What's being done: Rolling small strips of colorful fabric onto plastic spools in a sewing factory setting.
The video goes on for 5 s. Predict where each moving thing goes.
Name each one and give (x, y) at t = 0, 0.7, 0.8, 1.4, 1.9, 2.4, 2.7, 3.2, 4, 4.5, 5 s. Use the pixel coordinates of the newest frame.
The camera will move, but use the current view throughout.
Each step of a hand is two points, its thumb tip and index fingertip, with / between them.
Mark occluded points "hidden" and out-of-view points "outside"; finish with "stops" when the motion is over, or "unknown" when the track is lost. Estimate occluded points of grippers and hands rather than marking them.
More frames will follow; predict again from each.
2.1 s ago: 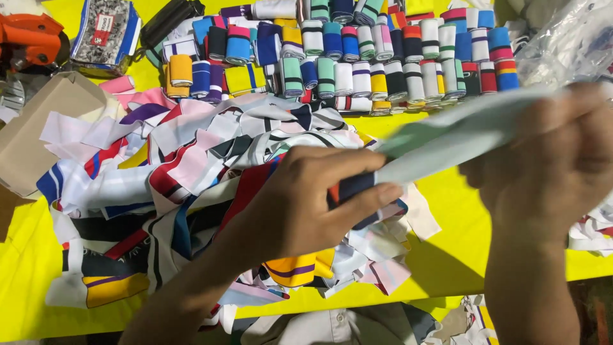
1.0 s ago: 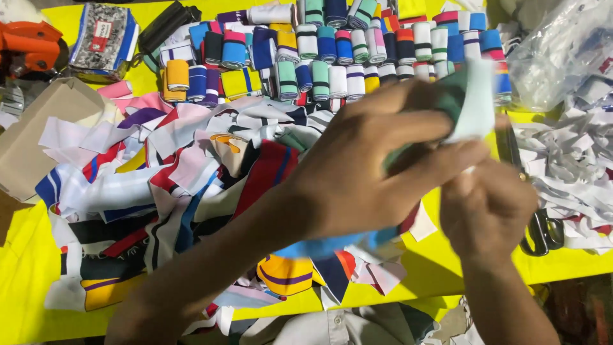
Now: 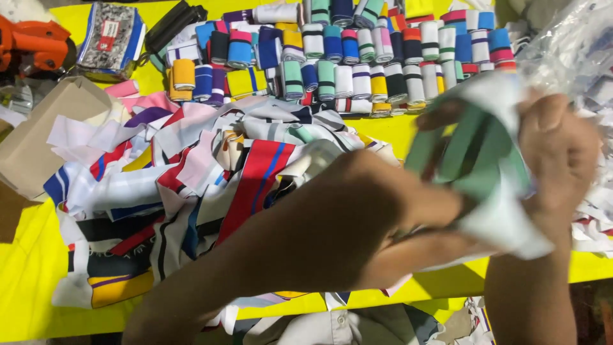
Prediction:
mint green fabric strip with black stripe: (479, 163) (361, 148) (367, 167) (377, 161) (362, 172) (369, 181) (380, 196) (382, 197) (362, 177) (359, 178) (357, 177)
left hand: (467, 259)/(421, 251) (354, 80)/(368, 72) (377, 116)/(392, 102) (368, 113)/(381, 89) (377, 116)/(361, 63) (389, 117)/(405, 92) (399, 137)/(429, 123) (391, 142)/(419, 131) (354, 156)/(343, 100) (329, 145)/(344, 138) (343, 149)/(344, 144)
right hand: (554, 126)/(531, 168) (377, 265)/(363, 262) (388, 248)/(387, 217) (377, 254)/(402, 242) (358, 256)/(366, 260) (367, 225)/(371, 228) (374, 254)/(370, 233) (380, 228)/(377, 230) (363, 146)/(352, 134) (372, 156)/(363, 140) (361, 153)/(355, 137)

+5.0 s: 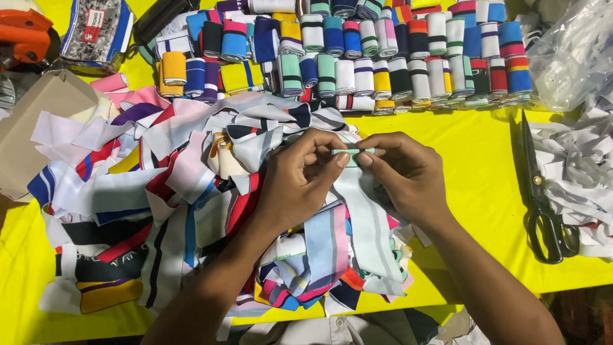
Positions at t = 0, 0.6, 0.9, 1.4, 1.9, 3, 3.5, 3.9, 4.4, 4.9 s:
left hand: (343, 153)/(344, 147) (346, 153)/(351, 149) (341, 152)/(347, 148) (332, 150)/(346, 146) (327, 163)/(346, 165) (344, 155)/(347, 148) stops
right hand: (363, 155)/(356, 139) (360, 161)/(355, 140) (363, 158)/(357, 142) (371, 160)/(365, 145) (377, 161)/(365, 154) (363, 160)/(359, 144) (366, 157)/(362, 142) (370, 156)/(365, 142) (363, 158)/(360, 144) (364, 159)/(361, 143)

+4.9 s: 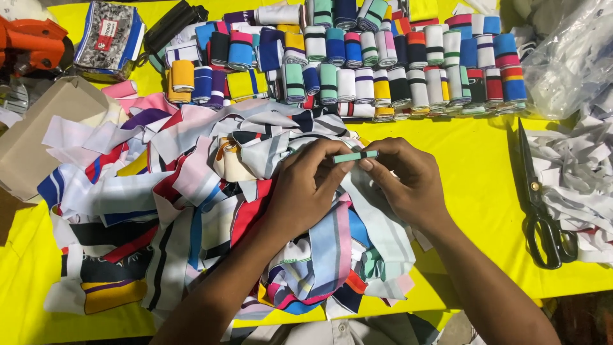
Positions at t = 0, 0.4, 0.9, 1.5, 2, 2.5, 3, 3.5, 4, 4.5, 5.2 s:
left hand: (348, 156)/(350, 150) (346, 159)/(351, 153) (344, 156)/(352, 150) (345, 153)/(350, 150) (351, 161)/(354, 153) (353, 163)/(355, 154) (344, 162)/(352, 157) (326, 161)/(352, 157) (348, 158)/(351, 153) (347, 160)/(350, 153) (343, 162)/(343, 131)

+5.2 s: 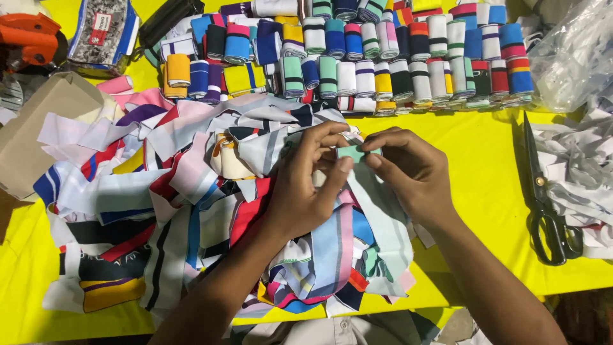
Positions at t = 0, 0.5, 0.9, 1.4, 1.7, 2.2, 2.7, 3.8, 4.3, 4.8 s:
mint green fabric strip with black stripe: (361, 179) (364, 180) (358, 166) (365, 179) (362, 179) stops
left hand: (344, 159)/(344, 127) (356, 167)/(349, 134) (363, 176)/(351, 127) (354, 164)/(349, 154) (341, 163)/(347, 152) (345, 166)/(351, 137) (353, 162)/(350, 153) (344, 159)/(348, 151) (352, 161)/(351, 143) (348, 157)/(348, 152)

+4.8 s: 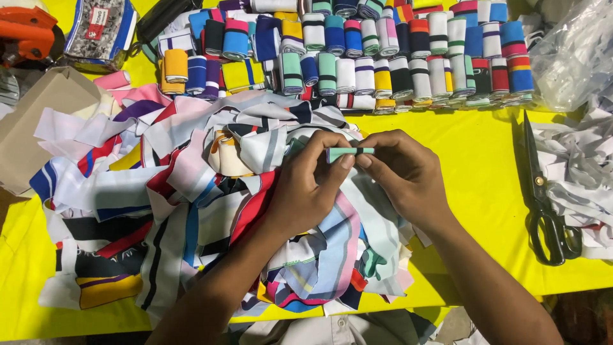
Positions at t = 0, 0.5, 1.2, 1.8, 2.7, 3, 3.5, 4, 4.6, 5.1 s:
mint green fabric strip with black stripe: (358, 176) (359, 175) (358, 176) (358, 175) (359, 175) (352, 165) (359, 175) stops
left hand: (346, 155)/(346, 150) (342, 153)/(350, 145) (347, 156)/(349, 132) (347, 152)/(348, 149) (345, 155)/(345, 146) (366, 173)/(351, 127) (342, 154)/(344, 144) (347, 158)/(344, 144) (346, 153)/(349, 149) (323, 148)/(346, 143)
right hand: (363, 159)/(358, 140) (368, 157)/(363, 139) (367, 159)/(364, 145) (367, 157)/(363, 140) (365, 155)/(360, 138) (365, 155)/(355, 136) (373, 151)/(364, 133) (370, 155)/(363, 139) (361, 157)/(354, 141) (371, 157)/(366, 140)

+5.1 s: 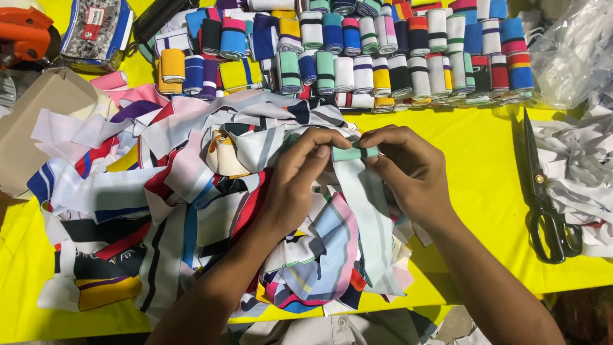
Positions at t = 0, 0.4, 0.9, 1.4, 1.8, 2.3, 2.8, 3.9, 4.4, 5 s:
mint green fabric strip with black stripe: (356, 174) (357, 174) (359, 172) (360, 173) (361, 174) (358, 174) (358, 173) (349, 160) (357, 171) (357, 170)
left hand: (322, 147)/(345, 142) (347, 151)/(343, 129) (346, 150)/(348, 143) (339, 152)/(343, 144) (350, 158)/(348, 143) (348, 152)/(350, 146) (345, 152)/(349, 142) (365, 169)/(348, 135) (350, 155)/(345, 148) (341, 153)/(340, 142)
right hand: (371, 156)/(366, 139) (367, 156)/(364, 140) (369, 154)/(362, 136) (374, 153)/(368, 137) (369, 154)/(365, 139) (365, 156)/(359, 142) (367, 155)/(363, 136) (359, 162)/(352, 143) (366, 157)/(360, 132) (372, 153)/(365, 132)

